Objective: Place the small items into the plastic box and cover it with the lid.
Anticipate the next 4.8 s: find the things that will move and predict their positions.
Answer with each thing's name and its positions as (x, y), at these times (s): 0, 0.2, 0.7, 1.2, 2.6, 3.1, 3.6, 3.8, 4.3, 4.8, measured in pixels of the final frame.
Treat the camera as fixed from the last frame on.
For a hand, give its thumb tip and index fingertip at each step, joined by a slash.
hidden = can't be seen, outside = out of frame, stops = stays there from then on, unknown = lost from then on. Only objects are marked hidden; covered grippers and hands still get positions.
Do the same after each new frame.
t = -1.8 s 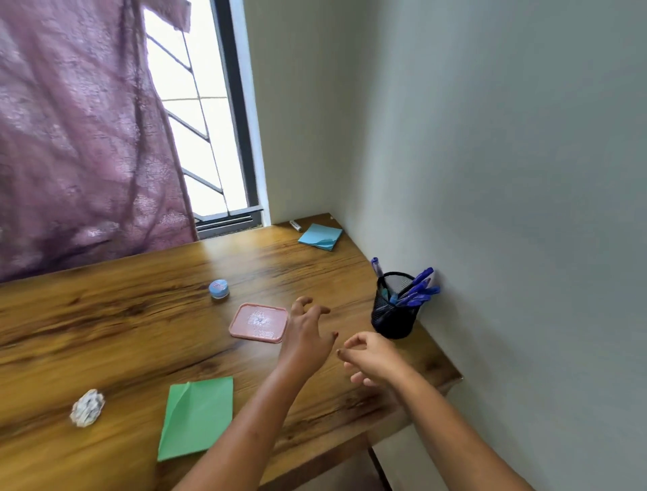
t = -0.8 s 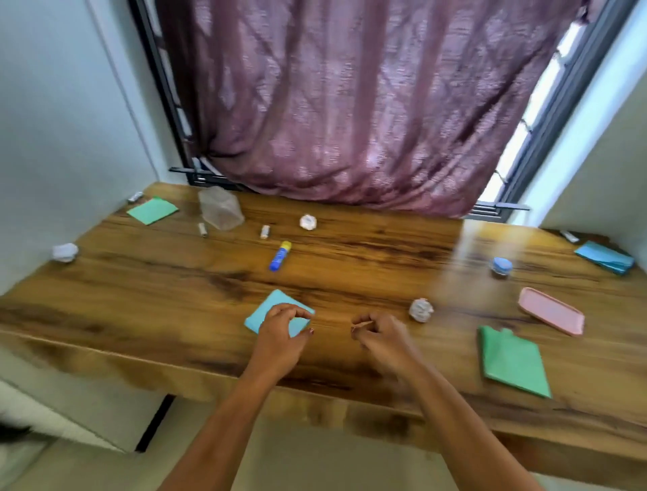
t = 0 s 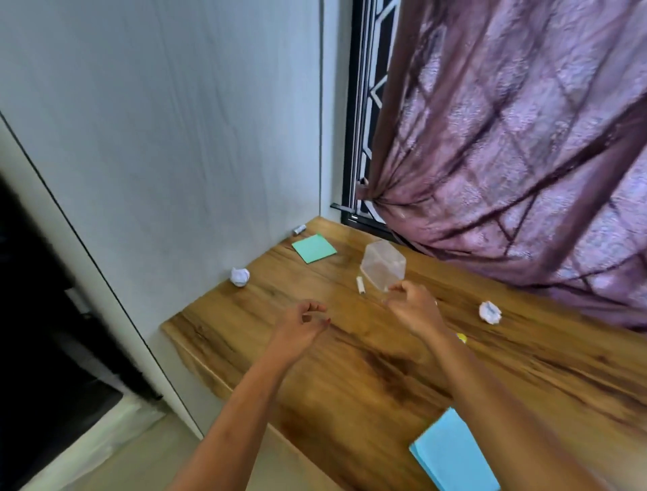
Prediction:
clear plastic box: (383, 264) (380, 265) (372, 248) (308, 253) (296, 260) (298, 267) (302, 266) (310, 269) (384, 309) (363, 316)
white battery: (299, 230) (299, 230) (299, 230) (299, 230) (299, 230) (287, 247) (292, 262) (295, 268) (363, 309) (357, 313)
white battery: (431, 309) (431, 309) (431, 309) (431, 309) (431, 309) (431, 309) (431, 309) (431, 309) (430, 306) (358, 304)
left hand: (329, 317)/(329, 311) (330, 298)/(329, 294) (316, 264)/(314, 254) (310, 259)/(286, 222) (288, 265)/(270, 245) (296, 263)/(279, 241) (301, 270)/(286, 239) (303, 275)/(290, 241) (366, 319)/(362, 278) (357, 320)/(358, 285)
right hand: (384, 298)/(387, 289) (384, 270)/(390, 253) (367, 234)/(380, 234) (319, 253)/(303, 264) (291, 234)/(302, 231) (290, 251)/(282, 247) (304, 262)/(287, 260) (316, 254)/(302, 244) (431, 311)/(436, 303) (366, 300)/(361, 298)

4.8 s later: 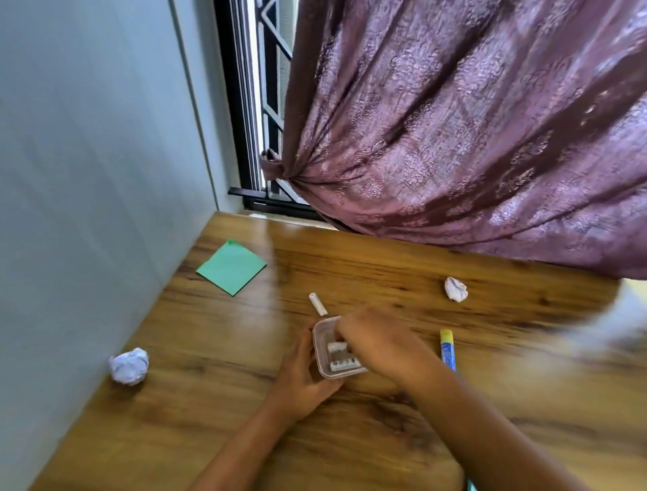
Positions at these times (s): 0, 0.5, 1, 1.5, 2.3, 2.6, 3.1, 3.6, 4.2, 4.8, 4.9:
clear plastic box: (338, 347) (336, 337) (313, 334) (309, 334) (422, 330) (572, 361) outside outside outside outside outside
white battery: (345, 363) (318, 361) (290, 360) (292, 362) (430, 357) (623, 396) outside outside outside outside outside
white battery: (338, 346) (319, 350) (296, 350) (298, 352) (409, 341) (561, 375) outside outside outside outside outside
white battery: (317, 304) (317, 304) (313, 289) (297, 341) (406, 331) (557, 364) outside outside outside outside outside
left hand: (346, 372)/(332, 323) (329, 362)/(313, 315) (307, 360)/(286, 313) (313, 359)/(289, 312) (423, 357)/(396, 310) (566, 395)/(540, 335) outside outside outside outside outside
right hand: (349, 339)/(338, 334) (344, 286)/(325, 286) (310, 295)/(314, 292) (308, 332)/(305, 335) (457, 318)/(442, 304) (638, 351)/(632, 339) outside outside outside outside outside

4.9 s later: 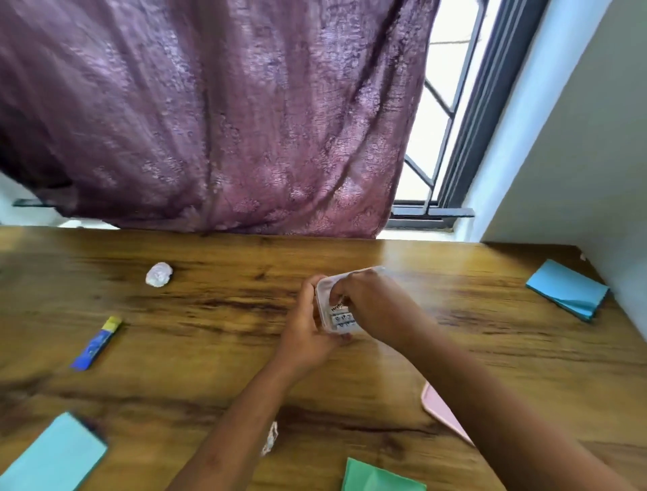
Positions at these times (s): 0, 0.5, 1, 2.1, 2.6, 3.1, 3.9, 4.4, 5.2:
clear plastic box: (340, 302) (275, 331) (114, 356) (112, 374) (214, 357) (239, 348) (241, 352) (256, 360) (249, 360)
pink plastic lid: (443, 412) (443, 412) (443, 412) (443, 412) (443, 412) (443, 412) (443, 412) (443, 412) (364, 372)
small round blue jar: (410, 324) (410, 324) (410, 324) (410, 324) (413, 320) (299, 303) (275, 359) (288, 367) (293, 372)
white battery: (345, 323) hidden hidden (130, 385) (217, 373) (239, 362) (243, 365) hidden hidden
white battery: (343, 316) hidden hidden (124, 377) (214, 364) (236, 354) (239, 356) (253, 364) (255, 360)
white battery: (341, 310) hidden hidden (125, 367) (214, 355) (236, 346) (240, 347) (254, 354) (255, 353)
white battery: (397, 294) (274, 341) hidden hidden hidden hidden hidden hidden hidden
left hand: (358, 337)/(337, 281) (292, 368)/(273, 312) (153, 386)/(138, 329) (139, 405)/(129, 342) (218, 388)/(220, 330) (237, 382)/(240, 324) (240, 384)/(236, 319) (249, 385)/(248, 322) (241, 376)/(249, 323)
right hand: (355, 307)/(336, 310) (294, 328)/(282, 336) (171, 347)/(153, 351) (157, 354)/(159, 333) (374, 340)/(403, 308) (276, 310)/(291, 295) (265, 328)/(264, 322) (434, 418)/(468, 365) (345, 369)/(391, 357)

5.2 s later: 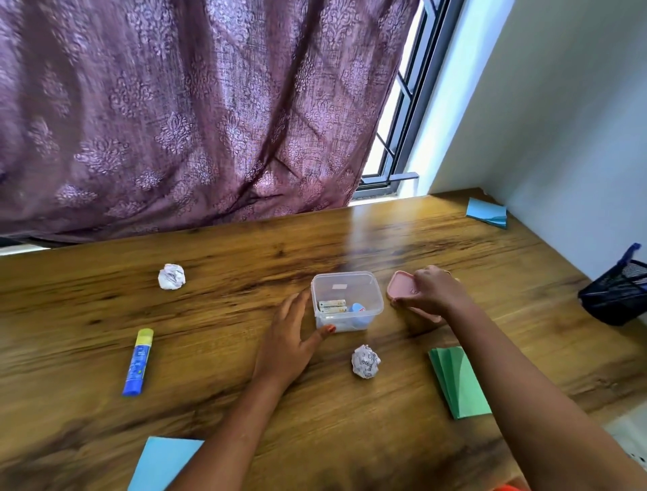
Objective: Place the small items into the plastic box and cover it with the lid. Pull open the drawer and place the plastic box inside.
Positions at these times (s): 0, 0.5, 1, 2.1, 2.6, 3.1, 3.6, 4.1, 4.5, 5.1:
pink plastic lid: (409, 294) (361, 283) (340, 292) (340, 294) (344, 291) stops
left hand: (331, 324)/(309, 286) (323, 318)/(309, 279) (321, 318)/(306, 282) (316, 270)/(320, 277) (315, 269)/(320, 274) (316, 268)/(316, 276) (387, 376)/(377, 368) outside/(445, 425) outside/(439, 431) outside/(439, 427)
right hand: (391, 299)/(415, 282) (348, 300)/(352, 261) (335, 311)/(324, 264) (340, 265)/(337, 272) (362, 261)/(349, 272) (365, 256)/(358, 266) (536, 315)/(521, 314) (594, 461)/(582, 454) (513, 473)/(492, 465) (498, 457)/(452, 446)

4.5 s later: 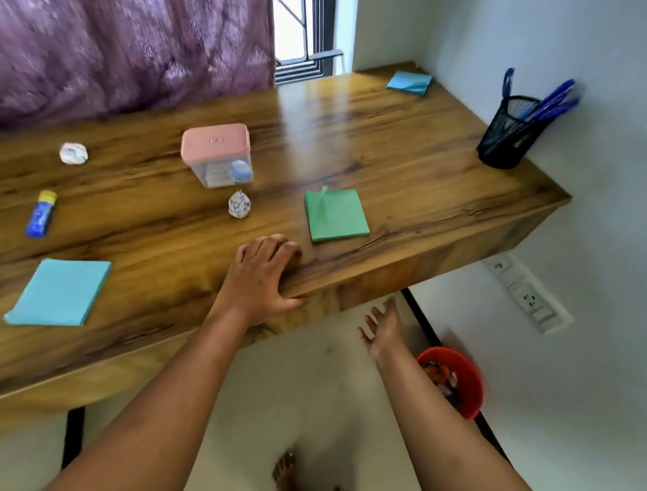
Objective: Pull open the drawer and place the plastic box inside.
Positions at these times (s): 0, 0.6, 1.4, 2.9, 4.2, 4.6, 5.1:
wooden drawer: (389, 278) (389, 278) (396, 324) (420, 386) (419, 361) (412, 354) (412, 354)
left hand: (308, 301)/(297, 250) (311, 299)/(298, 247) (314, 299)/(298, 246) outside/(377, 486) outside (164, 398)/(185, 368) (108, 236)/(111, 225)
right hand: (388, 298)/(382, 300) (382, 290)/(353, 291) (402, 337)/(381, 335) outside/(404, 473) outside (252, 400)/(257, 378) (229, 204)/(230, 200)

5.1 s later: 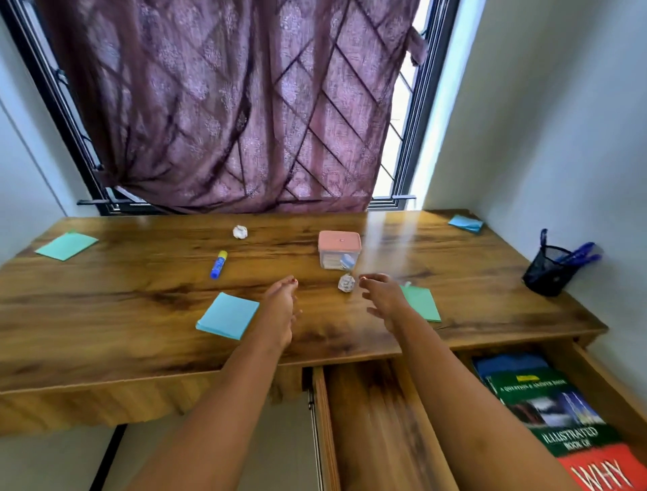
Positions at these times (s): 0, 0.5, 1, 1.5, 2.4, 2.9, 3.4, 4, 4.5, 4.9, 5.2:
clear plastic box: (339, 254) (339, 254) (336, 252) (335, 251) (447, 392) (453, 478) (455, 478) outside stops
pink plastic lid: (340, 241) (340, 241) (337, 240) (337, 242) (450, 378) (454, 464) (457, 467) (505, 490) stops
wooden drawer: (465, 430) (465, 430) (465, 430) (465, 430) (465, 430) (465, 430) (465, 430) (465, 430) (468, 451) (460, 442) (448, 418)
left hand: (296, 282)/(296, 277) (311, 248)/(312, 246) (325, 246)/(323, 242) (323, 249)/(321, 244) (426, 382)/(416, 374) (423, 467)/(410, 449) (424, 476)/(409, 452) outside/(401, 456) outside outside outside/(421, 450)
right hand: (361, 279)/(358, 277) (358, 242)/(360, 247) (356, 247)/(360, 249) (356, 250)/(360, 253) (486, 387)/(480, 386) (483, 468)/(481, 466) (486, 471)/(485, 467) outside/(520, 477) outside outside/(560, 477) (535, 476)/(528, 429)

